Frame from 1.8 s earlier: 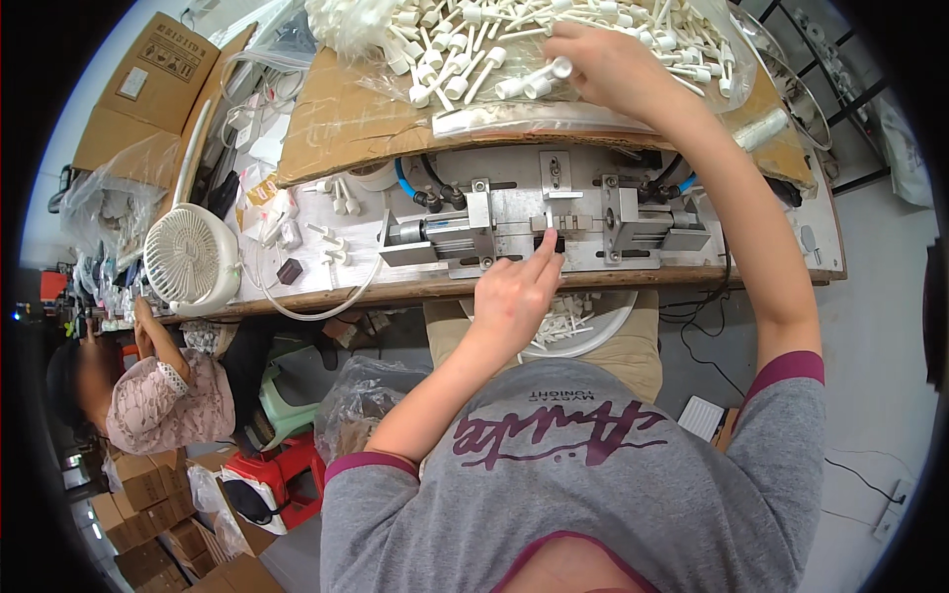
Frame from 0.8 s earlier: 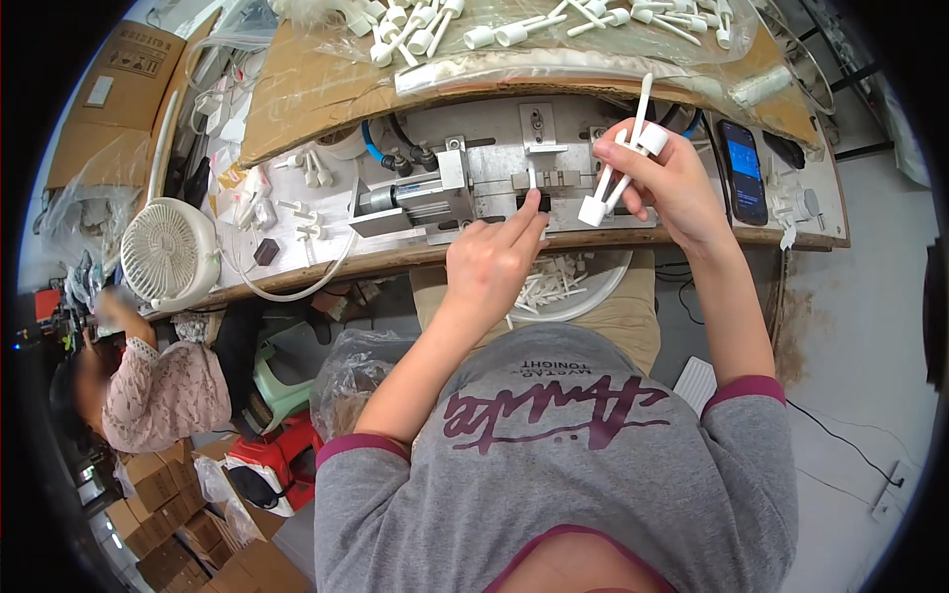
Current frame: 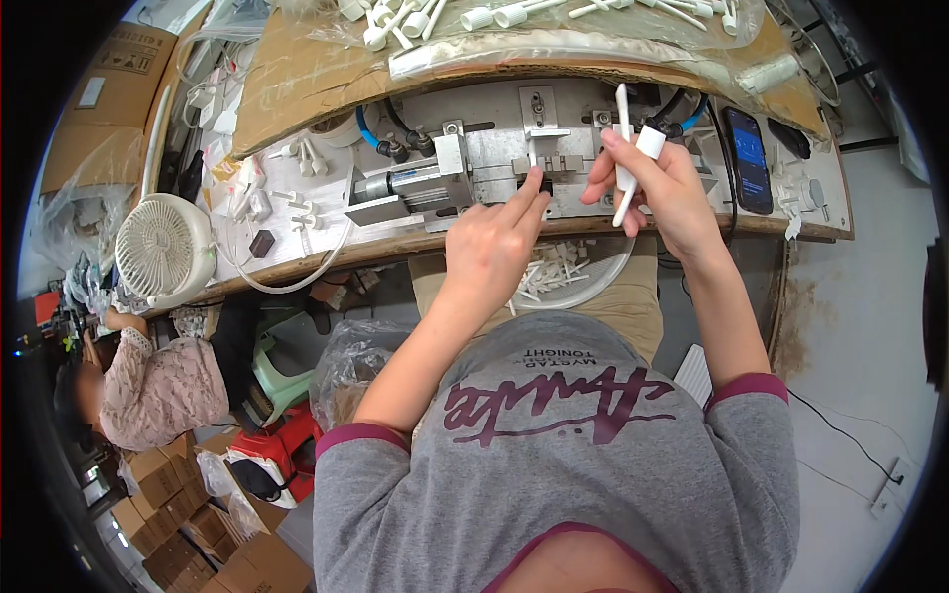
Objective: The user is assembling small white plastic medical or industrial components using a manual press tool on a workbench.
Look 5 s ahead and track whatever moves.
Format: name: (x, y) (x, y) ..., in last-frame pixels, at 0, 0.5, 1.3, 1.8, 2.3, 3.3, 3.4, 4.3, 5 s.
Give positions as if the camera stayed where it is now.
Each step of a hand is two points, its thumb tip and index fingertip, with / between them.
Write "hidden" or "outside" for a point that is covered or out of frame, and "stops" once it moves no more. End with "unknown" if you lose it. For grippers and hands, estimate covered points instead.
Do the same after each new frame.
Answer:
bunch of white plastic stems: (632, 156) (595, 195) (641, 183) (533, 159) hidden hidden hidden hidden hidden
white plastic stem with cap: hidden hidden hidden (541, 11) (484, 115) (531, 164) (536, 194) hidden hidden
bunch of white plastic stems: hidden hidden hidden hidden hidden (610, 8) (607, 19) (610, 190) (609, 253)
white plastic stem with cap: hidden hidden hidden hidden hidden hidden hidden (563, 230) (535, 177)
left hand: (539, 228)/(543, 201) (581, 235)/(584, 196) (553, 203)/(548, 170) (522, 26)/(509, 9) (512, 162)/(502, 120) (547, 180)/(535, 129) (544, 157)/(527, 97) (560, 270)/(562, 231) (573, 248)/(568, 210)
right hand: (608, 133)/(595, 172) (571, 171)/(544, 190) (626, 194)/(623, 166) (542, 218)/(541, 202) (614, 1)/outside outside outside (591, 132)/(570, 159) (573, 214)/(571, 240)

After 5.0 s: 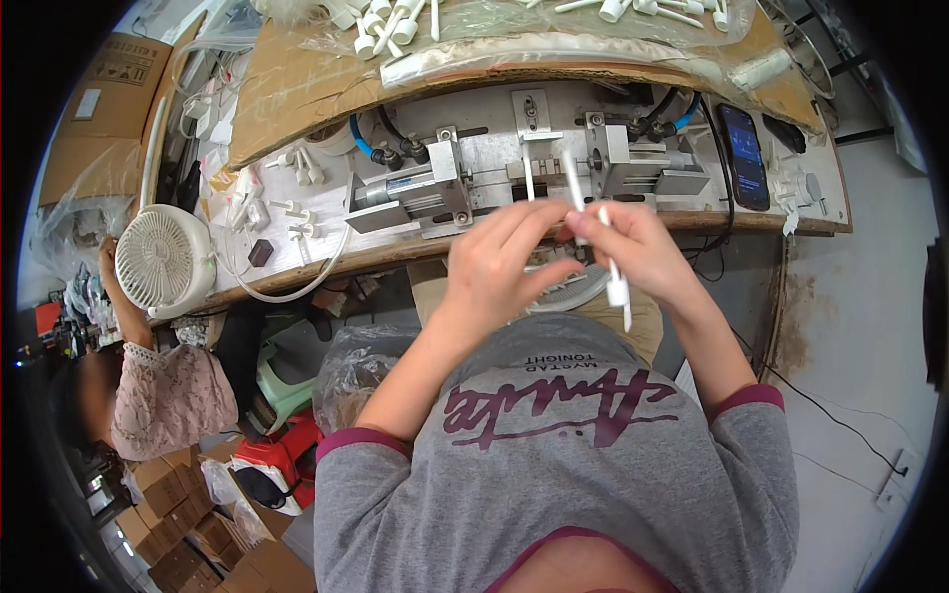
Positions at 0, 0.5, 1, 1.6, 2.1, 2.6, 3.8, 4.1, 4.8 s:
white plastic stem with cap: hidden (619, 240) (640, 191) (622, 222) (530, 178) (527, 169) hidden hidden hidden
white plastic stem with cap: hidden (530, 187) (532, 183) (511, 261) (534, 306) (510, 282) (550, 293) (517, 239) (528, 164)
left hand: (569, 251)/(563, 213) (535, 233)/(534, 207) (537, 224)/(533, 205) (536, 290)/(538, 289) (539, 349)/(540, 310) (511, 338)/(505, 294) (540, 333)/(548, 303) (527, 284)/(522, 247) (535, 228)/(535, 205)
right hand: (568, 217)/(567, 243) (619, 180)/(597, 198) (676, 195)/(642, 162) (612, 259)/(617, 221) (545, 235)/(546, 226) (530, 214)/(526, 203) (561, 238)/(540, 228) (687, 199)/(678, 183) (753, 133)/(748, 109)

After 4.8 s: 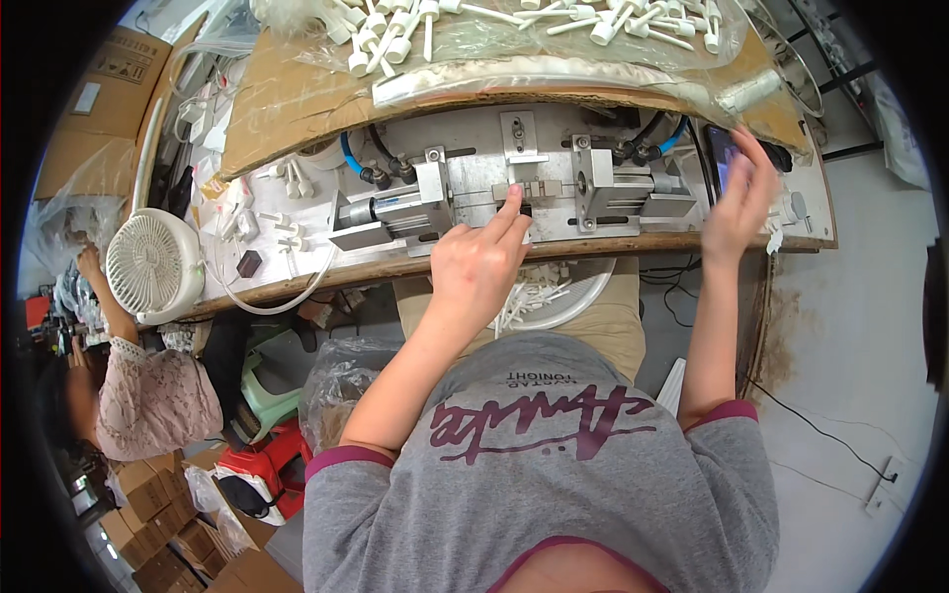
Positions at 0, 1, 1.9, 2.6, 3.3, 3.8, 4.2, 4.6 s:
white plastic stem with cap: hidden (534, 36) (513, 186) (528, 227) hidden hidden hidden hidden
white plastic stem with cap: hidden hidden (538, 36) (503, 207) (512, 191) hidden hidden hidden
white plastic stem with cap: hidden hidden hidden (532, 51) (521, 59) (536, 201) (514, 194) (511, 185)
left hand: (519, 247)/(520, 224) (503, 43)/(501, 10) (534, 33)/(521, 12) (504, 245)/(510, 214) (521, 248)/(517, 221) (462, 12)/outside (473, 10)/outside (550, 52)/(507, 28)
right hand: (738, 155)/(735, 131) (567, 33)/(556, 16) (528, 244)/(523, 227) (562, 40)/(546, 21) (566, 73)/(548, 58) (544, 242)/(546, 222) (536, 260)/(529, 237) (521, 241)/(520, 231)

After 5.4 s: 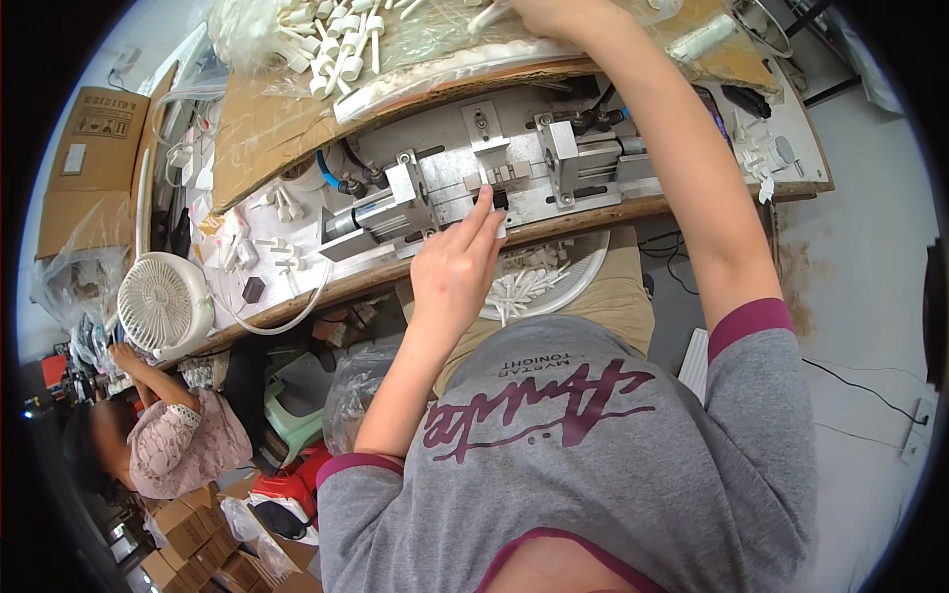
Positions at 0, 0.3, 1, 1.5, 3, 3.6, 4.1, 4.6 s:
bunch of white plastic stems: (489, 18) (451, 27) (520, 126) (567, 212) hidden hidden hidden hidden
white plastic stem with cap: hidden hidden hidden hidden (587, 202) (517, 208) (462, 216) (499, 223)
left hand: (495, 240)/(496, 217) (501, 233)/(498, 210) (490, 212)/(467, 162) (493, 238)/(495, 204) (498, 234)/(500, 211) (509, 248)/(513, 219) (472, 257)/(462, 224) (507, 264)/(503, 231)
right hand: (509, 4)/outside (475, 0)/outside (494, 103)/(475, 102) (540, 175)/(523, 197) (582, 160)/(546, 153) (514, 233)/(457, 169) (337, 52)/(352, 6) (338, 70)/(336, 41)

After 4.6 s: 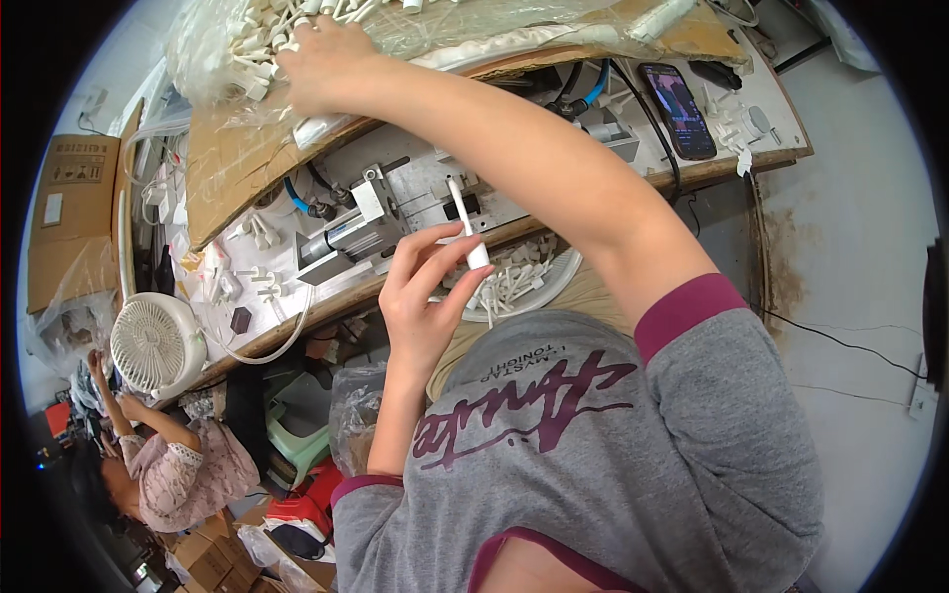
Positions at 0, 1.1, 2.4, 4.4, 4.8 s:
white plastic stem with cap: (469, 230) (454, 183) hidden hidden hidden
white plastic stem with cap: hidden (440, 31) (497, 158) (540, 183) (523, 192)
left hand: (482, 269)/(474, 237) (477, 235)/(470, 214) (485, 224)/(472, 180) (471, 232)/(470, 212) (486, 244)/(473, 202)
right hand: (294, 95)/(289, 65) (445, 7)/outside (481, 152)/(455, 170) (520, 199)/(523, 206) (527, 198)/(518, 193)

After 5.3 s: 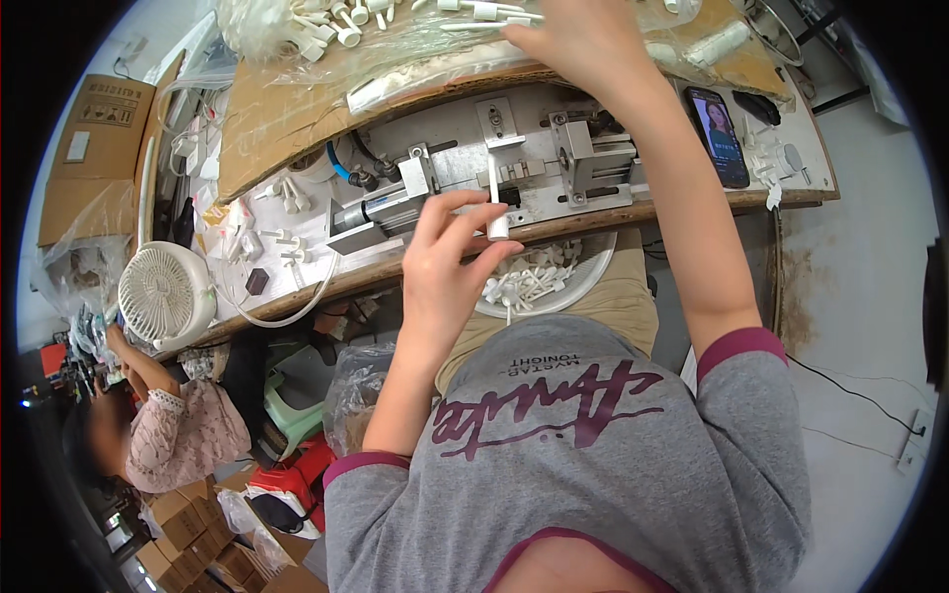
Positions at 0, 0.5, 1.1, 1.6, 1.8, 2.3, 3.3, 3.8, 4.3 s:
white plastic stem with cap: (495, 202) (497, 175) hidden hidden hidden hidden hidden hidden hidden
white plastic stem with cap: hidden hidden (504, 207) (496, 178) (498, 176) (499, 178) hidden hidden hidden
white plastic stem with cap: hidden hidden (541, 127) (596, 160) (587, 167) (562, 206) (499, 183) (497, 177) hidden
white plastic stem with cap: hidden hidden (520, 146) (608, 191) (601, 189) (540, 184) (582, 210) (564, 215) (562, 270)
left hand: (510, 238)/(502, 204) (513, 231)/(509, 207) (513, 240)/(487, 182) (511, 235)/(511, 213) (509, 232)/(510, 209) (546, 243)/(536, 192) (508, 236)/(506, 212) (515, 239)/(518, 200) (559, 331)/(560, 288)
right hand: (517, 5)/outside (498, 5)/outside (530, 185)/(510, 160) (584, 172)/(579, 138) (582, 178)/(570, 145) (560, 222)/(543, 178) (582, 206)/(586, 174) (587, 180)/(573, 193) (610, 166)/(586, 188)

